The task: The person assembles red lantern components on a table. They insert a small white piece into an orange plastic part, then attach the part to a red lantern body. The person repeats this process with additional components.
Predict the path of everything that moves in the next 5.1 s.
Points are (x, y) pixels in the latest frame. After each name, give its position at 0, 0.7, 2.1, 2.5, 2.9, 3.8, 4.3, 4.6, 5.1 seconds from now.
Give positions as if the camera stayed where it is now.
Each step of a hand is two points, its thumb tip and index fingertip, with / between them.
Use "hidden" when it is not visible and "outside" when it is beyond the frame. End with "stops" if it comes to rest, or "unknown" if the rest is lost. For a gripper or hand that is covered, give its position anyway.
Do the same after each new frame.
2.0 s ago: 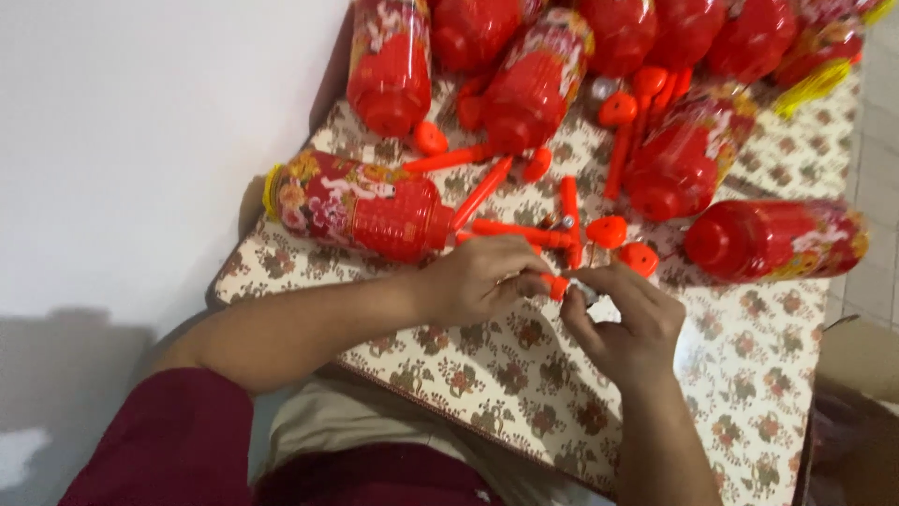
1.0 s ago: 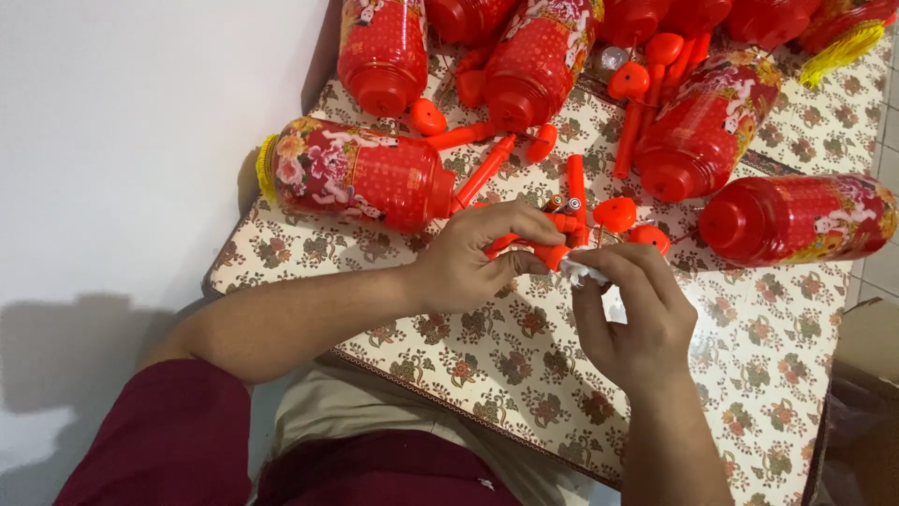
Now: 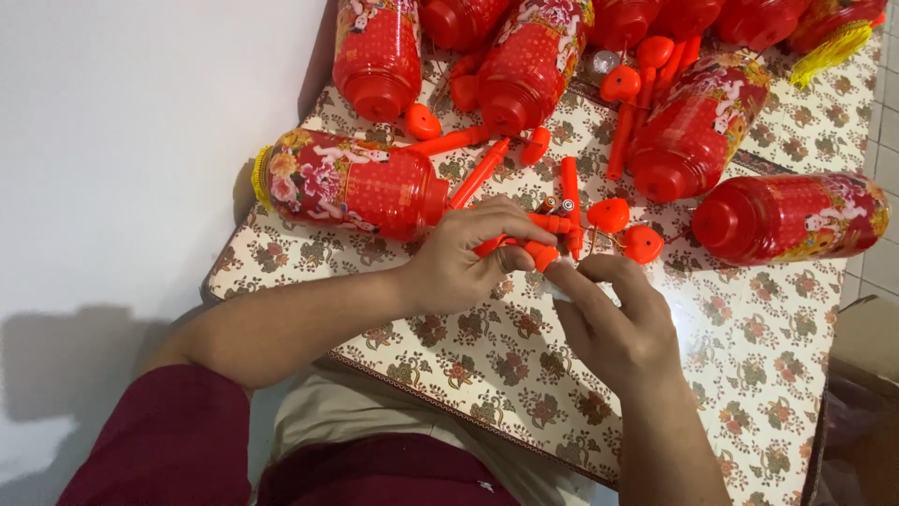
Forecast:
orange plastic cap with round socket: (542, 256) (540, 262) (548, 251) (548, 252) (550, 248) (556, 263) (551, 247) (554, 257) (558, 267)
small crumpled white piece: (559, 288) hidden (593, 266) (579, 271) (590, 271) (590, 286) (603, 284) (591, 286) (594, 288)
left hand: (538, 256)/(552, 241) (536, 248)/(542, 264) (531, 247)/(550, 233) (535, 253)/(555, 237) (537, 247)/(557, 229) (539, 265)/(556, 256) (531, 246)/(552, 230) (530, 256)/(555, 245) (541, 272)/(553, 262)
right hand: (568, 272)/(554, 273) (586, 276)/(560, 278) (613, 265)/(599, 251) (570, 257)/(564, 256) (586, 251)/(583, 254) (583, 258)/(574, 255) (600, 252)/(590, 255) (579, 256)/(573, 254) (585, 258)/(579, 260)

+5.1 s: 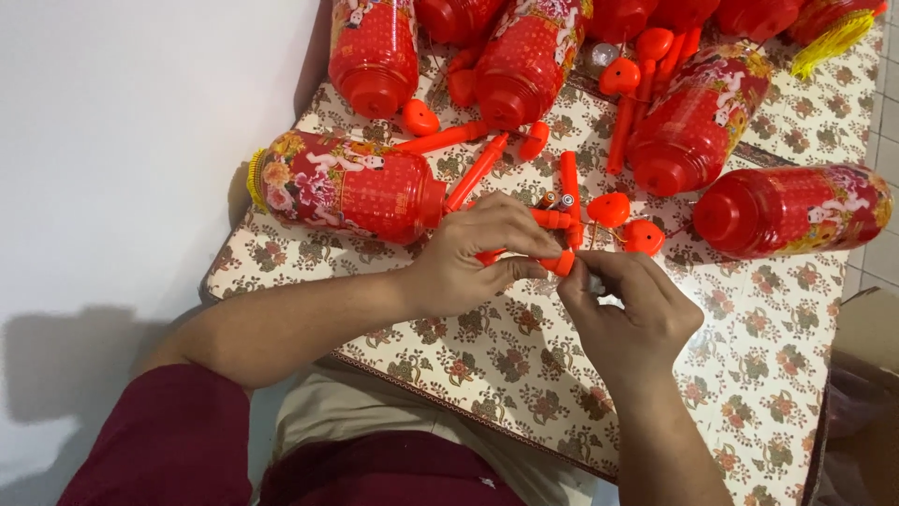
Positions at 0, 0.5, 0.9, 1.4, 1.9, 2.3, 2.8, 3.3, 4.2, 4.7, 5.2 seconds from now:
orange plastic cap with round socket: (559, 263) (548, 248) (547, 258) (548, 262) (552, 262) (553, 258) (552, 255) (553, 252) (555, 242) stops
small crumpled white piece: (596, 284) (603, 281) (596, 253) (584, 252) (578, 243) (588, 248) (572, 251) (576, 256) (575, 251) hidden hidden
left hand: (542, 267)/(554, 258) (536, 250)/(552, 225) (536, 256)/(551, 238) (537, 259)/(550, 241) (537, 259)/(558, 246) (535, 252)/(556, 238) (536, 254)/(556, 238) (541, 256)/(556, 236) (546, 258)/(548, 235) (545, 254)/(556, 229) (554, 272)/(559, 228)
right hand: (586, 253)/(580, 255) (593, 254)/(577, 250) (610, 256)/(612, 246) (598, 256)/(600, 253) (589, 246)/(585, 250) (601, 251)/(600, 244) (566, 264)/(578, 261) (556, 270)/(582, 247) (554, 256)/(568, 235) (555, 258)/(567, 241) (556, 256)/(572, 236)

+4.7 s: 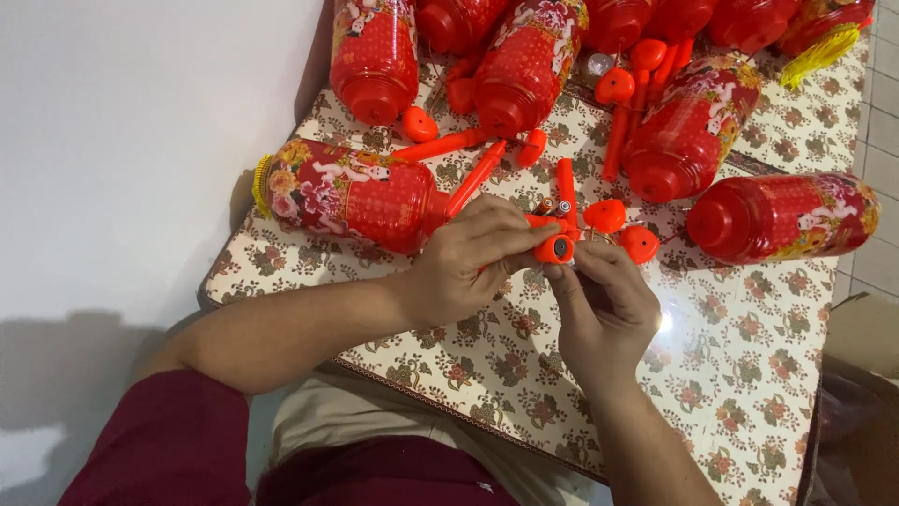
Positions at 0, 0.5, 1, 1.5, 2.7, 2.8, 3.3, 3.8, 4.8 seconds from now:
left hand: (544, 258)/(555, 234) (552, 276)/(558, 233) (548, 276)/(563, 224) (541, 262)/(556, 233) stops

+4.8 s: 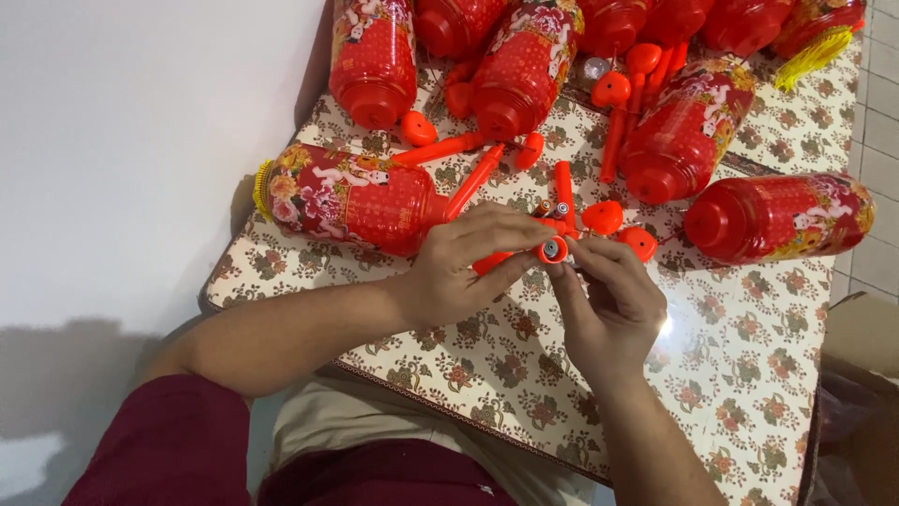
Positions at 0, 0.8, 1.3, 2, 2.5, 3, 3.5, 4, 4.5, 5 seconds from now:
left hand: (539, 260)/(554, 238) (542, 265)/(541, 253) (542, 263)/(548, 241) (539, 264)/(551, 236) (541, 257)/(554, 238) (542, 264)/(552, 238) (542, 258)/(546, 240) (536, 257)/(549, 235) stops

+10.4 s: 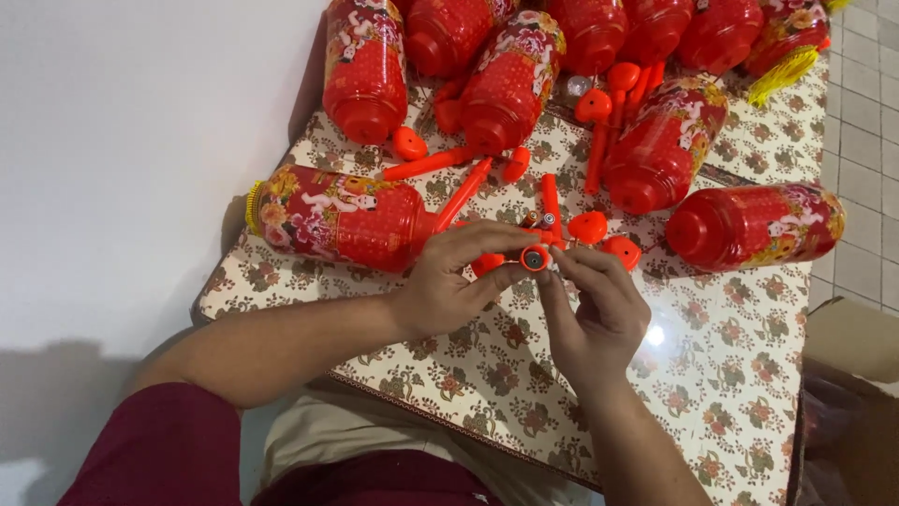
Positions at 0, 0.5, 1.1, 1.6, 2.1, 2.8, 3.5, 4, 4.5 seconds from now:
orange plastic cap with round socket: (534, 259) (536, 261) (548, 242) (552, 204) (561, 210) (542, 215) (552, 217) (538, 221) (548, 223)
small crumpled white piece: hidden hidden (555, 262) (592, 235) (574, 231) (538, 238) (550, 239) (545, 242) (561, 243)
red floral lantern with yellow tassel: (343, 218) (343, 218) (343, 218) (345, 206) (359, 184) (354, 207) (365, 190) stops
left hand: (527, 270)/(536, 235) (535, 273)/(542, 247) (537, 254)/(545, 217) (544, 220)/(560, 183) (550, 236)/(560, 192) (530, 218)/(556, 200) (541, 230)/(563, 202) (536, 221)/(546, 207) (540, 239)/(551, 181)
right hand: (539, 268)/(553, 254) (540, 270)/(551, 255) (542, 265)/(559, 252) (585, 229)/(599, 221) (559, 230)/(576, 229) (538, 250)/(537, 246) (544, 248)/(547, 248) (536, 253)/(540, 253) (558, 251)/(574, 242)

